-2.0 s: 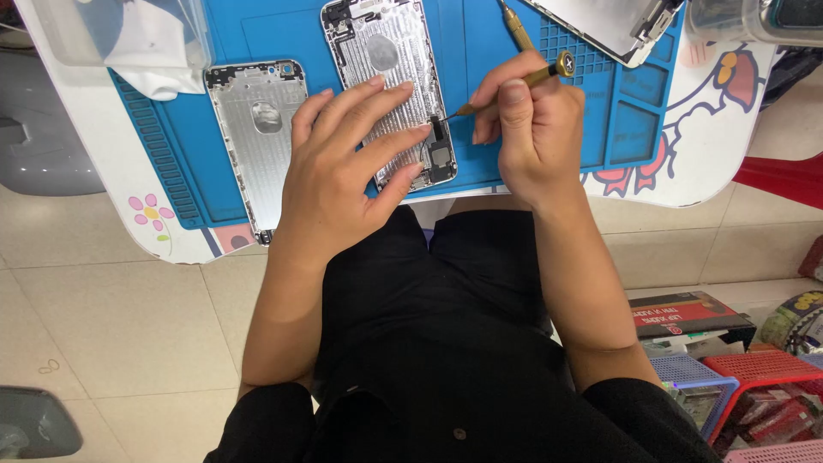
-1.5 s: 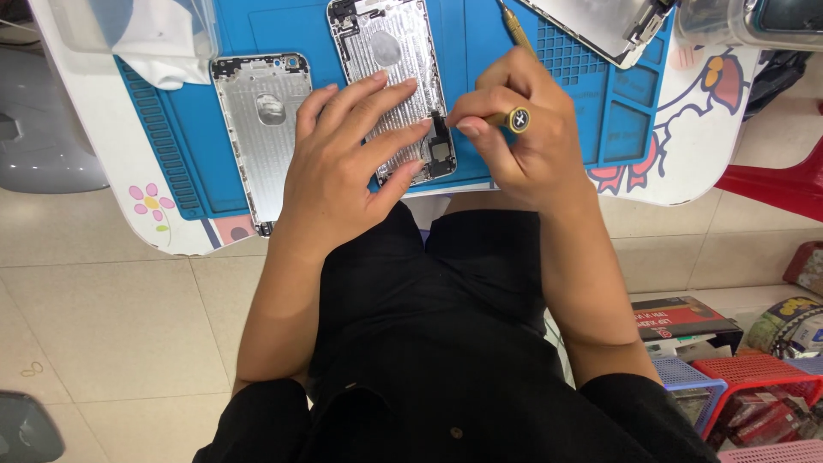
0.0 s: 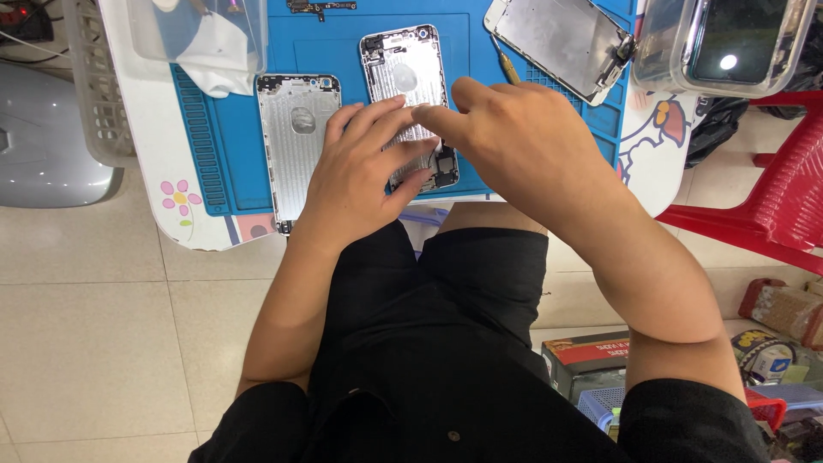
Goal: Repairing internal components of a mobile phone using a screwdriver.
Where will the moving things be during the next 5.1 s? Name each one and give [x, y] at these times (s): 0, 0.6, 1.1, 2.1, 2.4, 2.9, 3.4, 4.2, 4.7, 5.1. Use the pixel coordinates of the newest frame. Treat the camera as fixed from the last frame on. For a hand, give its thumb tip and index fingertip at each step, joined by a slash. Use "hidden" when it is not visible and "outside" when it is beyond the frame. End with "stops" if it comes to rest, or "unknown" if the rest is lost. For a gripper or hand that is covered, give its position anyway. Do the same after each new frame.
gold precision screwdriver: hidden hidden hidden [528, 119] [528, 130] [530, 134] [516, 135] [536, 133] stops
left hand: [426, 176]/[430, 148] [426, 173]/[429, 151] [429, 174]/[432, 147] [433, 171]/[438, 146] [433, 172]/[436, 146] [433, 170]/[437, 144] [434, 174]/[438, 144] [434, 188]/[441, 165] [441, 196]/[449, 158] [432, 192]/[438, 150]
right hand: [463, 132]/[425, 105] [463, 135]/[446, 115] [448, 131]/[455, 93] [511, 121]/[518, 64] [517, 141]/[548, 86] [529, 123]/[559, 110] [511, 127]/[542, 115] [540, 120]/[569, 104] [527, 122]/[557, 104] [530, 120]/[571, 95]

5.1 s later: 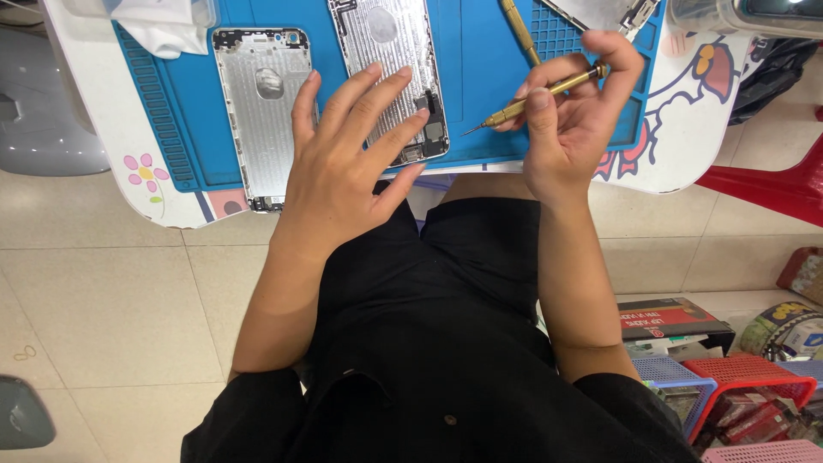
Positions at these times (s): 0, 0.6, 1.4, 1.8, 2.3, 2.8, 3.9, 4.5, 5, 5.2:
gold precision screwdriver: [539, 99] [483, 103] [490, 103] [492, 99] [490, 101] [473, 107] hidden hidden hidden hidden
left hand: [421, 170]/[425, 122] [421, 166]/[423, 101] [424, 167]/[426, 104] [424, 168]/[426, 105] [423, 169]/[425, 105] [423, 168]/[426, 101] [417, 167]/[411, 120] [419, 168]/[419, 112] [420, 169]/[420, 113] [423, 170]/[414, 125]
right hand: [534, 85]/[586, 52] [471, 92]/[505, 57] [485, 89]/[521, 60] [485, 87]/[523, 54] [483, 89]/[523, 54] [453, 106]/[477, 78] [416, 138]/[404, 104] [411, 135]/[434, 88] [427, 131]/[423, 92] [445, 171]/[402, 109]

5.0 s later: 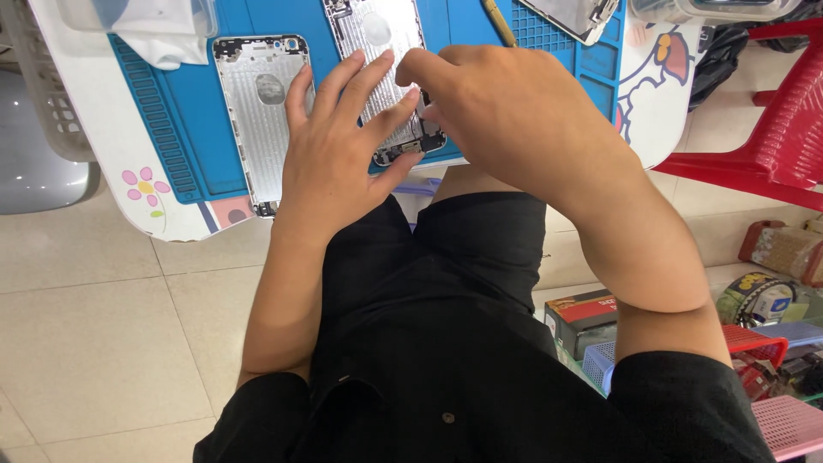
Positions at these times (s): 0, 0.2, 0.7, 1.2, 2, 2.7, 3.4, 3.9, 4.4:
gold precision screwdriver: hidden hidden [500, 88] [512, 95] [500, 96] [501, 96] [504, 115] [508, 106] [495, 115]
right hand: [430, 115]/[427, 78] [449, 153]/[410, 94] [478, 101]/[478, 34] [494, 94]/[545, 21] [479, 100]/[521, 20] [479, 97]/[522, 19] [483, 120]/[500, 98] [500, 111]/[510, 96] [502, 112]/[489, 108]

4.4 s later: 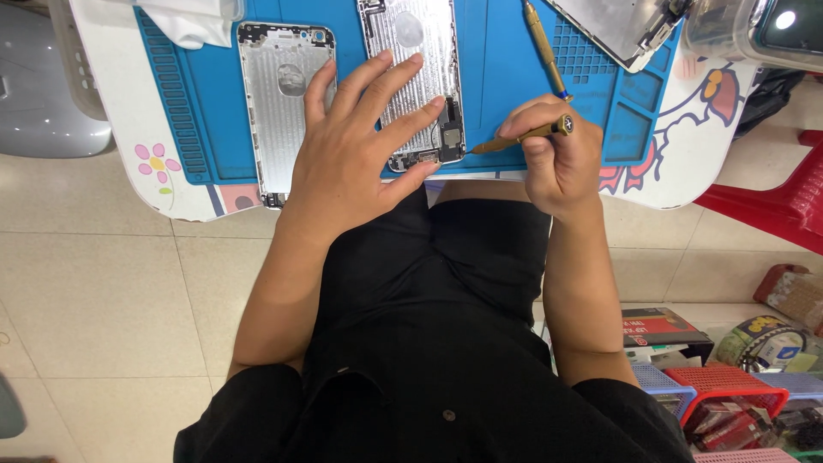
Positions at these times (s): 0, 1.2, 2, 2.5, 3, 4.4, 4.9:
gold precision screwdriver: [519, 138] hidden [472, 163] [474, 163] [483, 167] [538, 120] [523, 123]
right hand: [526, 137]/[514, 128] [438, 164]/[462, 154] [479, 154]/[461, 123] [461, 172]/[454, 134] [469, 173]/[460, 141] [543, 106]/[531, 113] [517, 112]/[512, 123]

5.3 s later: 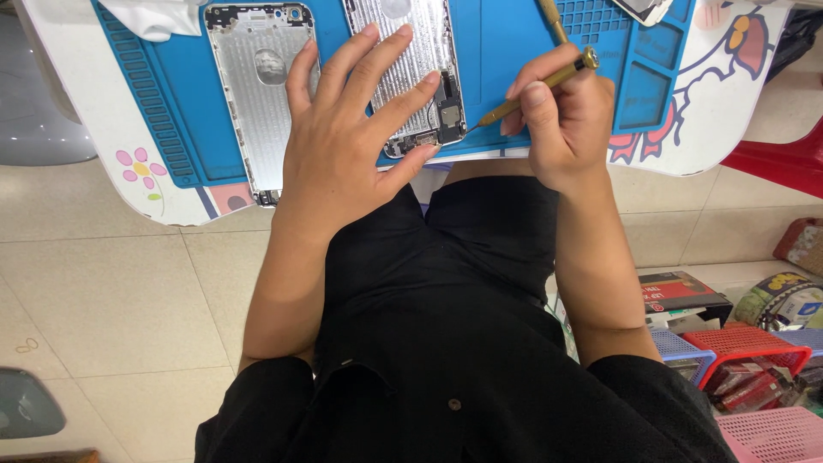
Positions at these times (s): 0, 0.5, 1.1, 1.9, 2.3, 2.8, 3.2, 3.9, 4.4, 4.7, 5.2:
gold precision screwdriver: [534, 93] [536, 85] [536, 84] [503, 106] [481, 129] [463, 131] [447, 132] [451, 140] [457, 138] [461, 136] [483, 140]
right hand: [532, 79]/[520, 89] [533, 74]/[523, 85] [533, 74]/[525, 85] [493, 101]/[493, 106] [448, 136]/[460, 128] [430, 138]/[452, 116] [433, 152]/[445, 99] [441, 152]/[433, 109] [437, 136]/[451, 100] [457, 142]/[438, 99] [469, 148]/[447, 106]

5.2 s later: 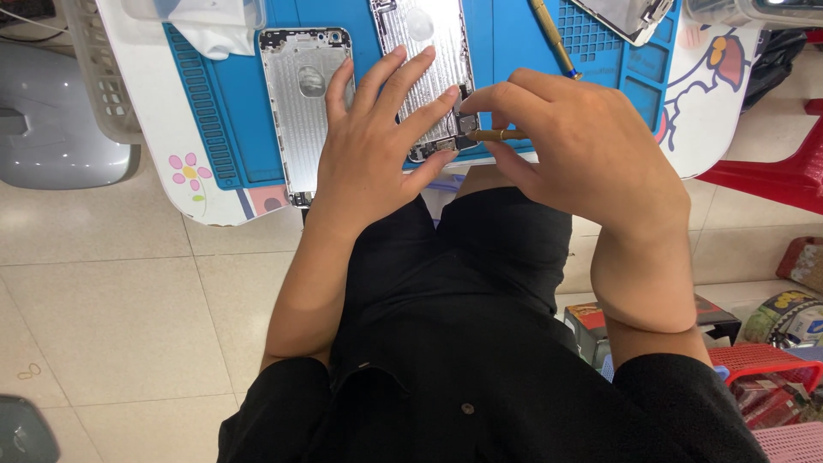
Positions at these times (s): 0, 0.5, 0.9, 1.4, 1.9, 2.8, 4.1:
gold precision screwdriver: [504, 135] [561, 119] [551, 131] [538, 132] [539, 130] [502, 115] [516, 107]
right hand: [491, 144]/[474, 106] [543, 124]/[557, 90] [536, 121]/[562, 120] [521, 122]/[546, 122] [521, 121]/[547, 120] [465, 135]/[473, 76] [494, 115]/[491, 103]

